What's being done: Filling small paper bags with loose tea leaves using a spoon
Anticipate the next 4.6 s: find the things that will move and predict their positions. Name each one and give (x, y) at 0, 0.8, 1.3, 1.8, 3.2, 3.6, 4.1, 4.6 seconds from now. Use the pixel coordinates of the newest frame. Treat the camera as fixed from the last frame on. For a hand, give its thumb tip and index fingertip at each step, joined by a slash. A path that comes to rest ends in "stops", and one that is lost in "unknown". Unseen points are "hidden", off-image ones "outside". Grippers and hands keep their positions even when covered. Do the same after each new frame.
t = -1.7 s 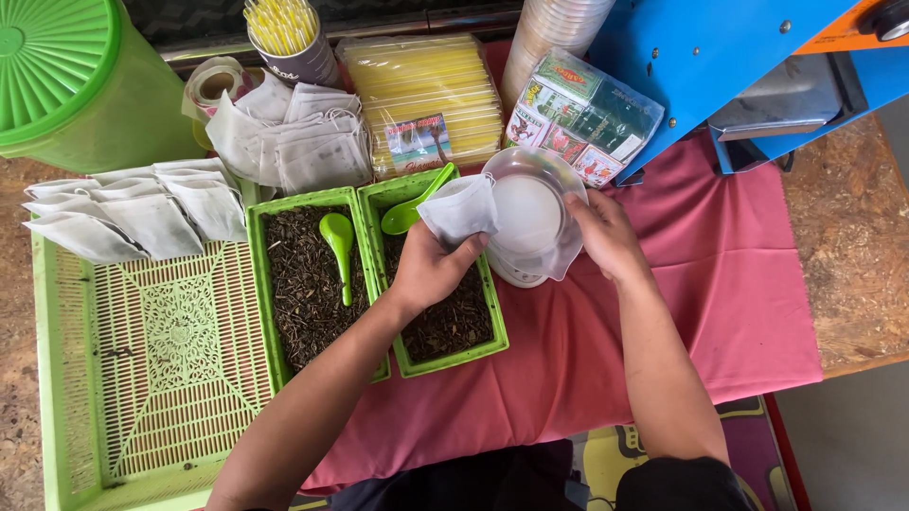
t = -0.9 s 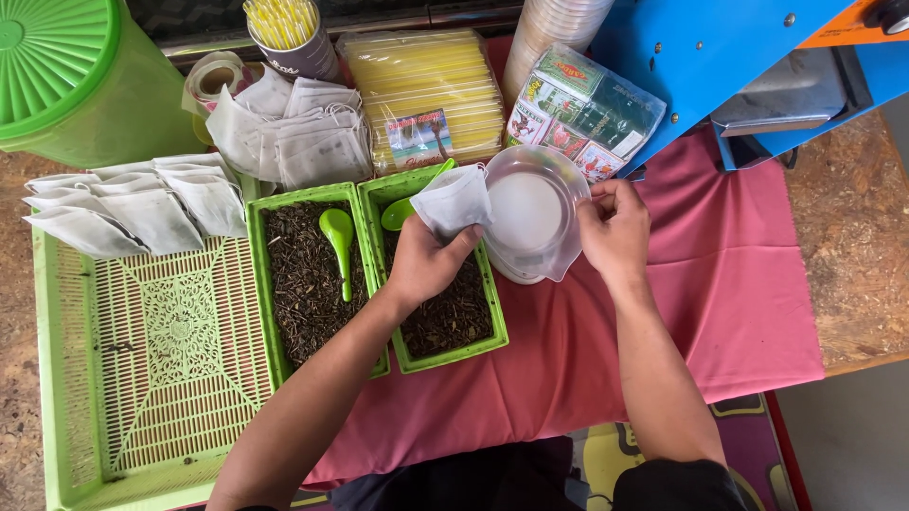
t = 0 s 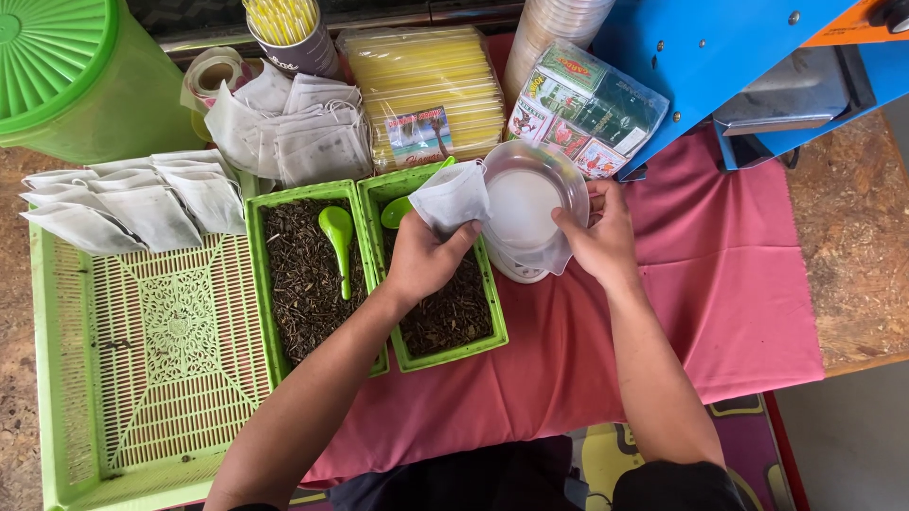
white paper tea bag, filled: (452, 197) (450, 196) (455, 201) (462, 207) (461, 207) (497, 218) (482, 201) (518, 184)
left hand: (476, 216)/(461, 226) (476, 214)/(459, 227) (477, 214)/(459, 228) (479, 221)/(463, 225) (479, 224)/(471, 217) (495, 242)/(494, 216) (492, 219)/(484, 219) (514, 212)/(503, 192)
right hand: (561, 211)/(583, 189) (562, 210)/(561, 210) (560, 209)/(560, 209) (556, 202)/(559, 205) (580, 199)/(596, 194) (525, 226)/(546, 169) (502, 202)/(501, 181) (546, 182)/(552, 184)

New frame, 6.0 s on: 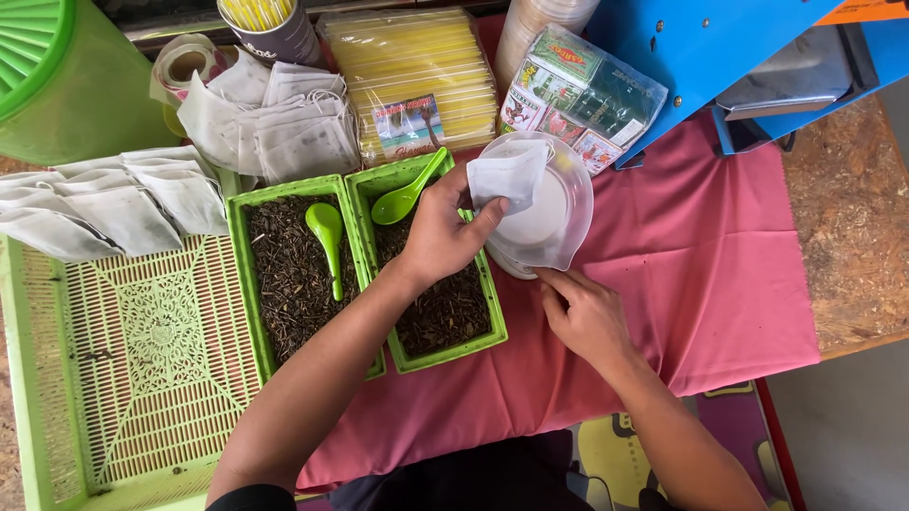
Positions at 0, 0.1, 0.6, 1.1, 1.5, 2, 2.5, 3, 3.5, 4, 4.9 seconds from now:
white paper tea bag, filled: (507, 175) (507, 176) (504, 175) (515, 181) (503, 160) (512, 166) (523, 167) (520, 164) (499, 137) (490, 155) (490, 155)
left hand: (503, 199)/(497, 179) (507, 197)/(500, 176) (506, 197)/(499, 181) (513, 204)/(509, 178) (503, 189)/(498, 163) (508, 190)/(501, 169) (504, 192)/(502, 176) (501, 186)/(492, 176) (490, 184)/(478, 146) (385, 198)/(378, 131) (395, 216)/(383, 150)
right hand: (544, 287)/(533, 272) (545, 288)/(534, 273) (555, 302)/(546, 289) (536, 185)/(540, 177) (529, 158)/(532, 161) (537, 158)/(541, 164) (545, 152)/(547, 156) (546, 149)/(542, 149) (503, 193)/(483, 149) (411, 272)/(384, 198) (368, 262)/(343, 182)

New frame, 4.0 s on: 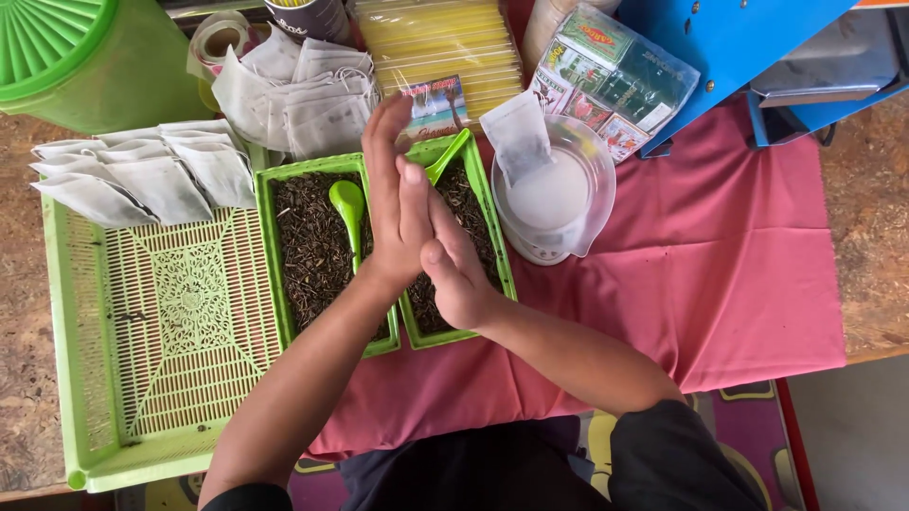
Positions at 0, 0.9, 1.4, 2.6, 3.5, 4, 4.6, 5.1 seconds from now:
white paper tea bag, filled: (517, 138) (517, 138) (517, 138) (520, 103) (325, 191) (331, 183) (333, 172) (349, 176)
left hand: (408, 168)/(404, 103) (416, 190)/(408, 125) (469, 185)/(470, 173) (530, 163)/(551, 134) (359, 208)/(356, 224) (363, 211)/(358, 218) (363, 205)/(360, 210) (360, 208)/(361, 207)
right hand: (430, 243)/(407, 170) (389, 230)/(368, 153) (478, 177)/(494, 169) (533, 161)/(539, 133) (353, 199)/(356, 179) (349, 196)/(357, 189) (346, 182)/(362, 181) (373, 184)/(375, 128)

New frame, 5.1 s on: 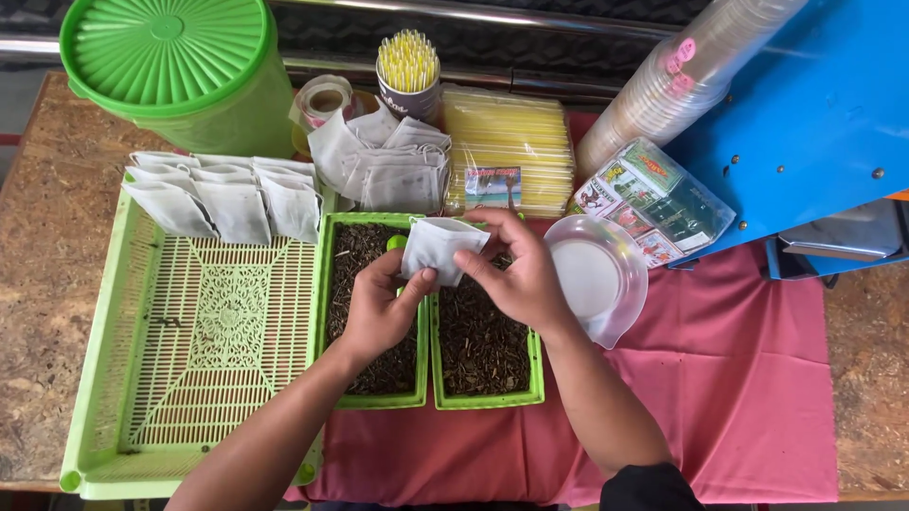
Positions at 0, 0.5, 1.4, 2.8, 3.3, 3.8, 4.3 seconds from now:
white paper tea bag, filled: (442, 248) (434, 242) (455, 240) (427, 264) (431, 249) (312, 223) (276, 236)
left hand: (429, 270)/(428, 269) (423, 267)/(419, 259) (417, 265)/(393, 259) (437, 283)/(428, 285) (424, 271)/(422, 254) (318, 252)/(312, 235) (280, 256)/(272, 244)
right hand: (455, 256)/(466, 210) (471, 271)/(493, 188) (465, 257)/(466, 251) (442, 261)/(444, 245) (438, 244)/(439, 237) (340, 222)/(334, 207) (296, 231)/(287, 222)

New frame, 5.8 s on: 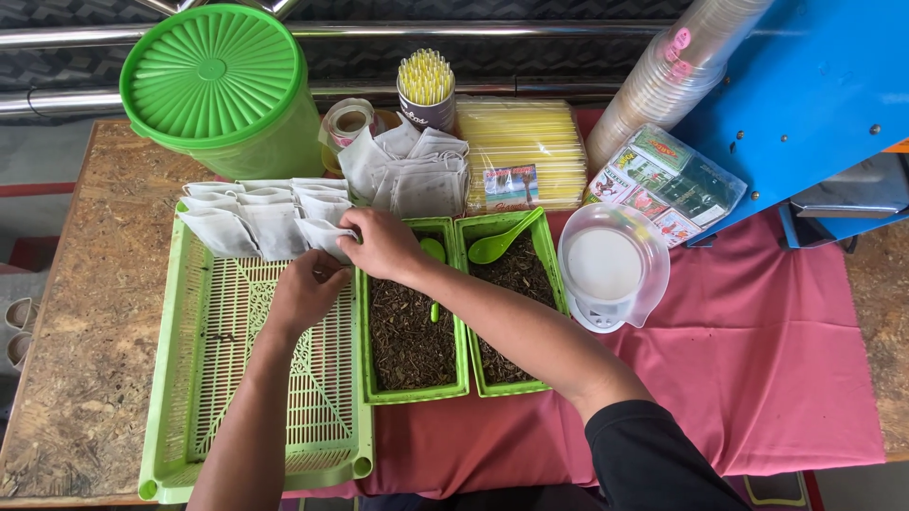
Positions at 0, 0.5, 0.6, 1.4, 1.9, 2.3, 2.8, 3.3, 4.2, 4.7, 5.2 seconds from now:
white paper tea bag, empty: (428, 193) (428, 193) (428, 193) (428, 193) (428, 193) (428, 193) (423, 188) (424, 189) (471, 242) (471, 241) (461, 224)
left hand: (352, 272)/(341, 267) (354, 269)/(352, 266) (355, 269)/(354, 263) (354, 275)/(350, 271) (414, 251)/(410, 241) (427, 228)/(415, 209) (426, 230)/(416, 202) (418, 225)/(404, 192) (457, 262)/(444, 264) (452, 268)/(442, 279) (457, 268)/(451, 285)
right hand: (342, 239)/(343, 237) (343, 226)/(341, 223) (344, 225)/(343, 218) (366, 227)/(365, 226) (444, 199)/(443, 197) (446, 202)/(448, 201) (433, 203)/(419, 182) (436, 189)/(431, 189) (497, 245)/(496, 246) (490, 244)/(493, 245) (482, 266)/(481, 246)

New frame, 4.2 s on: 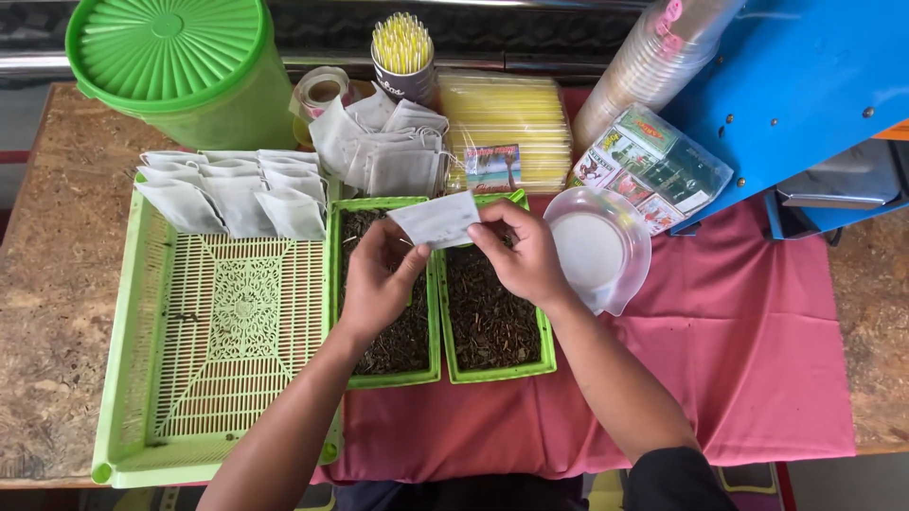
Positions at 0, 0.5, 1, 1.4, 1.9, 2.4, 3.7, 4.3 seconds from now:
white paper tea bag, empty: (436, 220) (437, 221) (427, 203) (420, 209) (411, 211) (425, 220) (425, 217) (460, 206)
left hand: (428, 243)/(415, 244) (423, 249)/(413, 260) (428, 249)/(422, 267) (432, 245)/(430, 263) (421, 245)/(422, 260) (439, 256)/(440, 276) (439, 259)/(442, 278) (437, 260)/(426, 238)
right hand: (468, 225)/(467, 226) (461, 225)/(464, 225) (453, 248)/(453, 227) (452, 240)/(452, 239) (454, 266)/(450, 267) (456, 256)/(450, 243) (452, 254)/(454, 253) (486, 229)/(489, 224)

